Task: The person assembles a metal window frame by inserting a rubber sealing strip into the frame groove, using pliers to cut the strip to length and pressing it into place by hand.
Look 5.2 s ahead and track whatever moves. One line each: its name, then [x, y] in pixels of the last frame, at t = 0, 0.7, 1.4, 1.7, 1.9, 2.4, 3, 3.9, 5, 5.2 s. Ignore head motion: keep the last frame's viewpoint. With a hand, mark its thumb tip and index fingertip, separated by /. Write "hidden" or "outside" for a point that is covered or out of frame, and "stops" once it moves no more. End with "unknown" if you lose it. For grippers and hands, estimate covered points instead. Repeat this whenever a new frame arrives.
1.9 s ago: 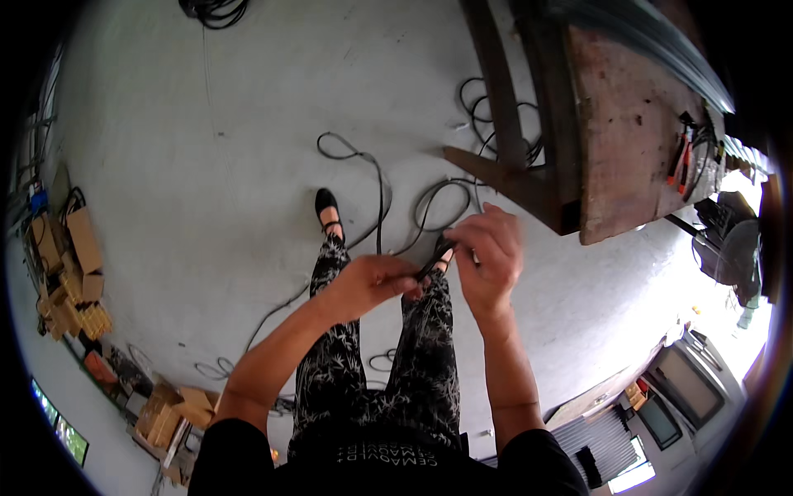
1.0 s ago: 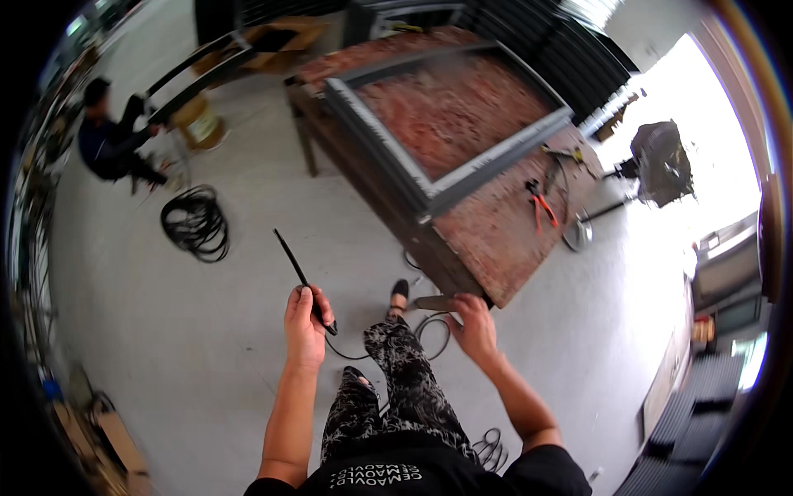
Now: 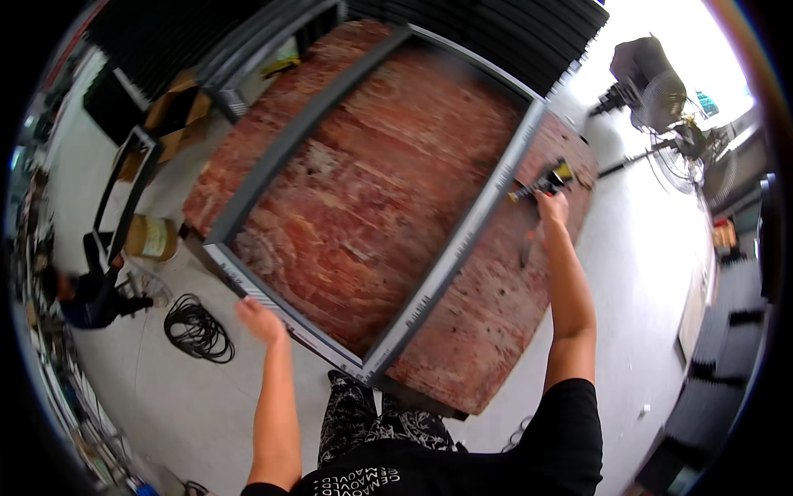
long black rubber sealing strip: hidden hidden [285, 263] [280, 259] [272, 258] [264, 257] [271, 248] [241, 240] hidden hidden
gray metal window frame: [378, 198] [359, 195] [360, 200] [362, 195] [372, 188] [364, 186] [371, 192] [363, 218] [366, 235] [365, 227]
orange-handled cutting pliers: [535, 223] [530, 222] [342, 111] [397, 214] [503, 255] [537, 226] [541, 227] [518, 315] [512, 370] [540, 385]
yellow and black hammer: [541, 184] [546, 158] [330, 60] stops
bunch of short rubber strip offcuts: [538, 214] [538, 214] [538, 214] [538, 214] [538, 214] [538, 214] [541, 210] [520, 320] [516, 361] [546, 371]
left hand: [249, 297]/[252, 299] [259, 281]/[260, 285] [283, 281]/[279, 281] [271, 270]/[270, 272] [269, 274]/[269, 275] [264, 273]/[260, 272] [271, 269]/[268, 269] [233, 260]/[230, 258] [255, 340]/[263, 342] [247, 322]/[254, 323]
right hand: [540, 194]/[552, 201] [539, 174]/[538, 175] [305, 86]/[310, 89] [371, 194]/[378, 189] [488, 232]/[494, 229] [541, 210]/[548, 209] [533, 208]/[544, 207] [512, 310]/[517, 309] [516, 349]/[512, 358] [556, 364]/[544, 374]

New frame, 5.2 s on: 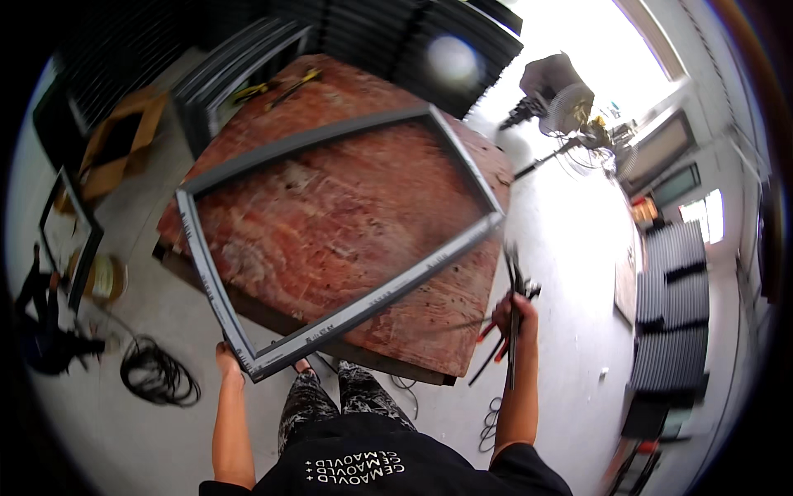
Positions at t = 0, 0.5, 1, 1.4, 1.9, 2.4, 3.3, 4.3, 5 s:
long black rubber sealing strip: hidden [229, 340] [182, 322] [217, 333] [256, 338] [275, 324] [215, 325] [246, 311] [283, 295]
gray metal window frame: [337, 231] [339, 208] [339, 208] [339, 208] [339, 208] [339, 208] [339, 208] [332, 213] [344, 207]
orange-handled cutting pliers: [511, 320] [431, 235] [281, 397] [271, 334] [273, 307] [291, 277] [250, 342] [307, 304] [342, 246]
bunch of short rubber strip offcuts: [512, 308] [404, 204] [379, 204] stops
left hand: [228, 341]/[235, 341] [225, 333]/[230, 335] [183, 327]/[189, 318] [216, 346]/[219, 334] [251, 349]/[268, 344] [273, 345]/[287, 346] [214, 342]/[210, 338] [245, 334]/[243, 332] [287, 317]/[282, 318]
right hand: [518, 295]/[513, 305] [421, 201]/[419, 213] [281, 399]/[260, 379] [248, 344]/[251, 325] [248, 321]/[251, 307] [263, 286]/[271, 274] [250, 355]/[246, 335] [315, 304]/[319, 297] [384, 264]/[395, 265]

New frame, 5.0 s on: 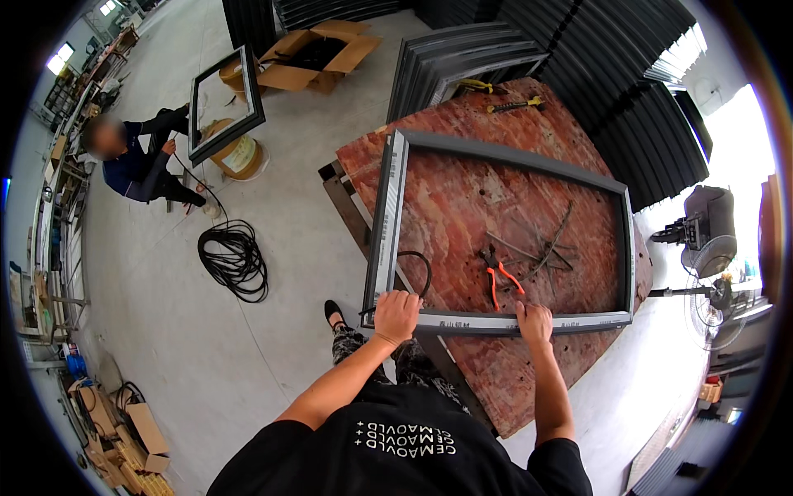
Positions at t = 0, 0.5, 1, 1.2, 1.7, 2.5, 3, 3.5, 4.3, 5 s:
long black rubber sealing strip: [426, 283] [409, 252] [408, 259] [399, 272] [312, 260] [330, 295] [326, 303] [327, 303] [327, 306] [336, 293]
gray metal window frame: [506, 236] [497, 245] [495, 247] [495, 252] [471, 257] stops
left hand: [417, 303]/[412, 301] [399, 268]/[395, 263] [395, 268]/[389, 269] [388, 284]/[380, 286] [302, 263]/[316, 260] [332, 280]/[331, 274] [337, 278]/[336, 271] [341, 279]/[336, 283] [336, 292]/[335, 293] [357, 252]/[351, 249]
right hand: [518, 306]/[524, 312] [498, 314]/[500, 324] [497, 316]/[498, 326] [493, 327]/[494, 336] [297, 292]/[317, 275] [322, 328]/[327, 327] [319, 326]/[322, 324] [324, 325]/[325, 324] stops

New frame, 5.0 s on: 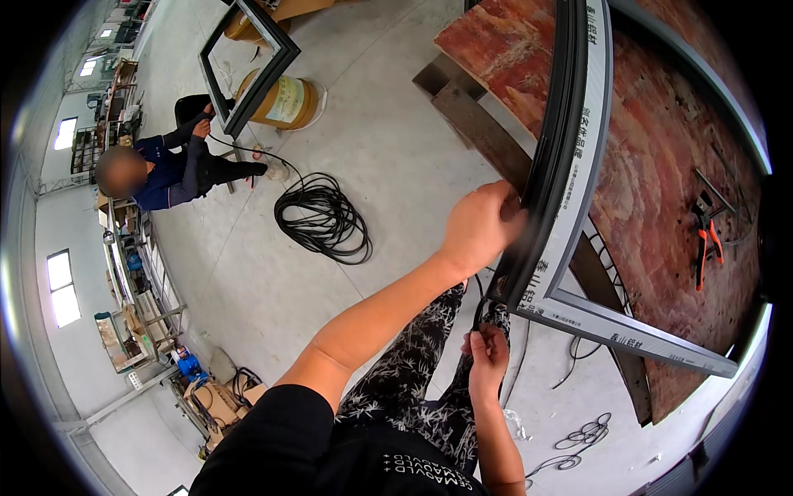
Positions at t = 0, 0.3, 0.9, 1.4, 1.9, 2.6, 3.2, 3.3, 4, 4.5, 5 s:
long black rubber sealing strip: [491, 285] [487, 293] [488, 293] [488, 292] [486, 294] [483, 302] [472, 309] [473, 308] [475, 307] [488, 302] [476, 304]
left hand: [521, 216]/[508, 210] [523, 211]/[508, 210] [520, 220]/[520, 224] [514, 235]/[508, 237] [424, 171]/[421, 162] [504, 248]/[505, 254] [501, 257]/[491, 251] [501, 257]/[491, 250] [505, 250]/[505, 253] [502, 264]/[497, 271] [504, 244]/[507, 259]
right hand: [476, 333]/[477, 328] [473, 333]/[475, 328] [485, 335]/[485, 332] [489, 332]/[490, 329] [490, 333]/[491, 329] [482, 337]/[484, 332] [460, 347]/[460, 340] [461, 347]/[462, 340] [466, 343]/[468, 335] stops

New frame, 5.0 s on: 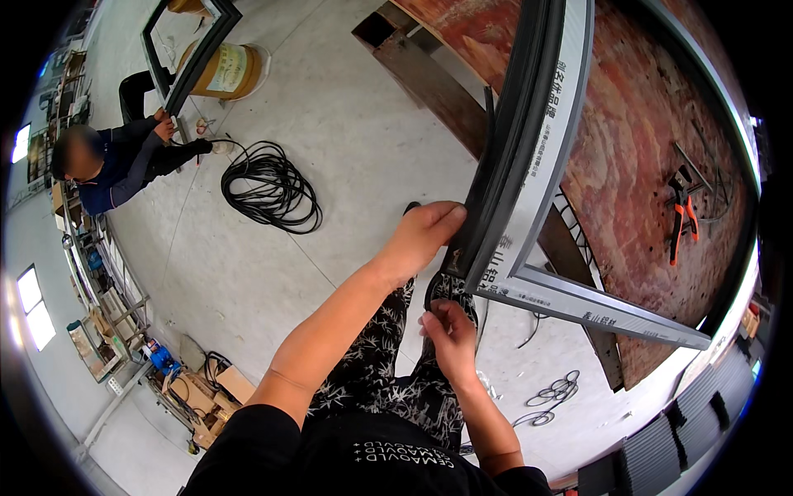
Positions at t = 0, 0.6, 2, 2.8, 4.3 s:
long black rubber sealing strip: [436, 278] [435, 285] [439, 316] [441, 314] [457, 261]
left hand: [464, 213]/[468, 229] [461, 231]/[457, 242] [492, 175]/[494, 188] [481, 171]/[481, 195] [445, 254]/[448, 257]
right hand: [427, 317]/[429, 308] [425, 316]/[426, 309] [424, 343]/[426, 338] [453, 350]/[455, 340] [494, 288]/[499, 276]

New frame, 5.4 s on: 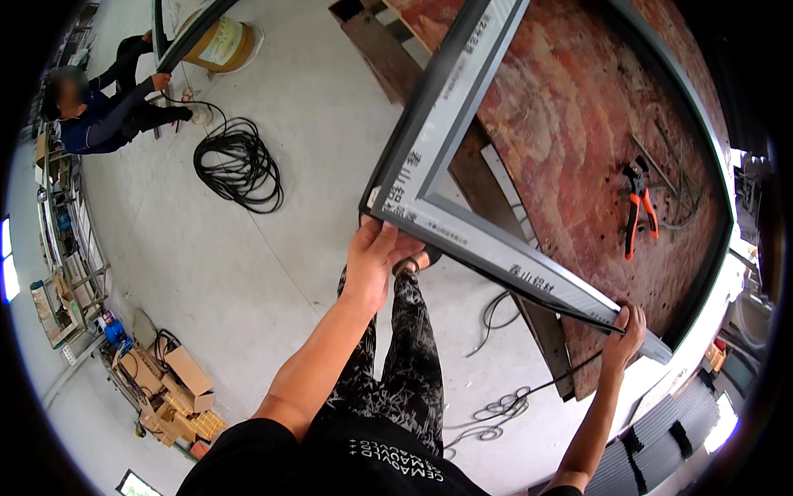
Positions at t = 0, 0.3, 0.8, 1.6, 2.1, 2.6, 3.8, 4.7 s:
long black rubber sealing strip: [477, 273] [430, 215] [413, 232] [443, 207] [465, 211] [476, 237] [461, 217] [481, 246]
gray metal window frame: [570, 155] [537, 147] [520, 143] [558, 146] [557, 153] [556, 161] [560, 153] [561, 151]
left hand: [393, 219]/[406, 216] [311, 117]/[329, 127] [301, 133]/[317, 137] [335, 60]/[346, 72] [334, 59]/[346, 67] [334, 63]/[347, 75] [350, 71]/[362, 79] [395, 122]/[403, 126]
right hand: [625, 307]/[625, 301] [559, 295]/[567, 288] [528, 311]/[543, 304] [525, 364]/[536, 348] [574, 381]/[574, 380] [579, 412]/[583, 395] [583, 366]/[586, 361] [582, 352]/[583, 359]

